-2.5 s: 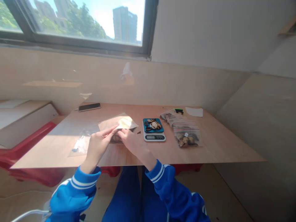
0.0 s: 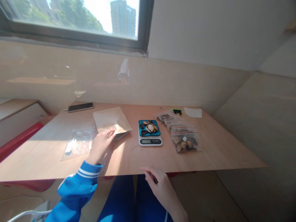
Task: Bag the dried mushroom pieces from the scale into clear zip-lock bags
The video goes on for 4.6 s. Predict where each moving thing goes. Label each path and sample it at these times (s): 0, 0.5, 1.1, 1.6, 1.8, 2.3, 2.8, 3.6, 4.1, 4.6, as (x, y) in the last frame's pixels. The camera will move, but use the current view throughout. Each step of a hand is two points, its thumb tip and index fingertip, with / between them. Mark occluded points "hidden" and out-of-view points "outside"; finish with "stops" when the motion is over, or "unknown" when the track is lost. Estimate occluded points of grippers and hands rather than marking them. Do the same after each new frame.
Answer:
clear zip-lock bag: (79, 142) (82, 139) (135, 130) (128, 129) (134, 132) (131, 133) (134, 133) (135, 134) (136, 136) (131, 136)
pale round mushroom piece: (150, 127) (150, 127) (150, 127) (150, 127) (150, 127) (150, 127) (150, 126) (153, 117) hidden hidden
left hand: (117, 133)/(117, 129) (82, 147)/(83, 149) (127, 144)/(127, 137) (132, 149)/(134, 142) (130, 149)/(125, 137) (121, 137)/(119, 131) (130, 137)/(125, 129) (133, 136)/(129, 134) (129, 135)/(125, 127) (118, 135)/(121, 131)
right hand: (146, 173)/(140, 171) (156, 181)/(149, 180) (151, 144)/(146, 137) (140, 142)/(137, 141) (135, 147)/(134, 147) (154, 128)/(150, 125) (151, 131)/(148, 124) (151, 121)/(153, 112) (150, 123)/(149, 117) (150, 130)/(149, 125)

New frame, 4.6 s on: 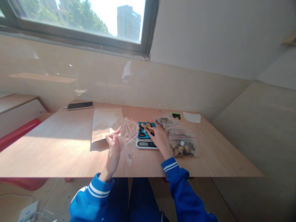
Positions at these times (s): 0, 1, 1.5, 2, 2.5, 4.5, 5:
clear zip-lock bag: (128, 138) (134, 150) (125, 159) (107, 152) (83, 152) hidden (125, 145)
bunch of dried mushroom slices: (146, 129) (146, 129) (146, 129) (146, 129) (146, 129) (142, 128) (126, 142)
left hand: (116, 136)/(119, 132) (128, 141)/(132, 140) (122, 144)/(127, 143) (91, 143)/(100, 137) (67, 144)/(75, 138) unknown
right hand: (149, 132)/(147, 128) (134, 158)/(138, 165) unknown

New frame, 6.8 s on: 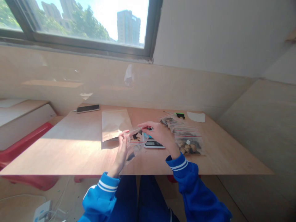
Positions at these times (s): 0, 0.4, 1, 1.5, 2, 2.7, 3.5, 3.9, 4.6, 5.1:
clear zip-lock bag: (135, 144) (134, 145) (131, 147) (133, 147) (131, 147) (132, 145) (144, 137) (149, 149) (149, 158) (148, 161)
bunch of dried mushroom slices: (136, 138) (134, 139) (132, 142) (133, 142) (132, 142) (133, 141) (144, 141) (148, 151) (148, 160) (146, 163)
left hand: (125, 135)/(129, 132) (124, 135)/(127, 132) (121, 138)/(125, 134) (123, 137)/(126, 134) (121, 138)/(124, 134) (123, 136)/(126, 134) (136, 127)/(138, 123) (137, 139)/(139, 140) (134, 146)/(136, 147) (129, 149)/(131, 149)
right hand: (143, 129)/(138, 128) (155, 124)/(151, 121) unknown

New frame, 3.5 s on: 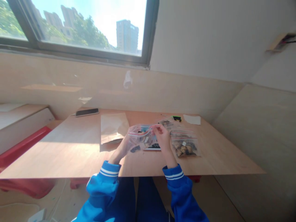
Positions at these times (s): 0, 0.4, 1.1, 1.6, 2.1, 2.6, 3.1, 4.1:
clear zip-lock bag: (142, 139) (146, 150) (147, 158) (145, 161) (145, 161) (145, 160) (145, 160) (145, 162)
bunch of dried mushroom slices: (142, 142) (145, 152) (145, 160) (144, 163) (144, 163) (144, 162) (145, 163) (145, 165)
left hand: (133, 129)/(136, 125) (135, 141)/(137, 141) (132, 147)/(134, 148) (127, 150)/(129, 150) (128, 149)/(128, 151) (135, 151)/(134, 149) (133, 151)/(133, 152) (134, 152)/(133, 154)
right hand: (153, 126)/(152, 128) (162, 139)/(160, 142) (166, 149)/(162, 148) (166, 152)/(162, 151) (167, 152)/(162, 152) (163, 151)/(159, 151) (163, 152)/(161, 154) (160, 155)/(158, 154)

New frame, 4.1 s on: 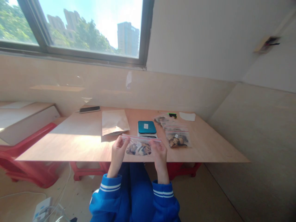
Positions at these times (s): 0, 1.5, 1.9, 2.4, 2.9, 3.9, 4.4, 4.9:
clear zip-lock bag: (139, 147) (139, 149) (139, 149) (139, 150) (139, 150) (139, 150) (139, 151) (142, 152)
bunch of dried mushroom slices: (139, 149) (139, 150) (139, 151) (139, 151) (139, 152) (139, 152) (139, 152) (143, 155)
left hand: (129, 138)/(129, 140) (133, 141)/(131, 140) (134, 144)/(134, 140) (135, 142)/(134, 143) (136, 143)/(135, 145) (137, 142)/(131, 150) (138, 142)/(135, 147) (133, 140)/(133, 143)
right hand: (151, 141)/(150, 140) (148, 142)/(147, 141) (145, 143)/(144, 143) (144, 142)/(144, 143) (143, 144)/(142, 143) (141, 143)/(140, 143) (139, 142)/(139, 144) (156, 143)/(150, 148)

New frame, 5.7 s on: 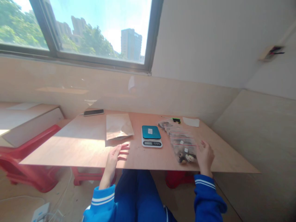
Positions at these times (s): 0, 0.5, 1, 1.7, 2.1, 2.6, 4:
kraft paper pouch: (119, 126) (119, 126) (119, 126) (119, 126) (119, 126) (120, 122) (126, 122)
left hand: (123, 144)/(128, 145) (109, 145)/(113, 145) (90, 150)/(94, 149) (88, 154)/(91, 152) (107, 145)/(105, 140) (114, 133)/(116, 131) (118, 121)/(106, 116)
right hand: (197, 141)/(202, 140) (183, 148)/(185, 145) (185, 150)/(185, 145) (186, 150)/(185, 146) (186, 151)/(185, 146) (185, 151)/(185, 146) (184, 146)/(185, 147)

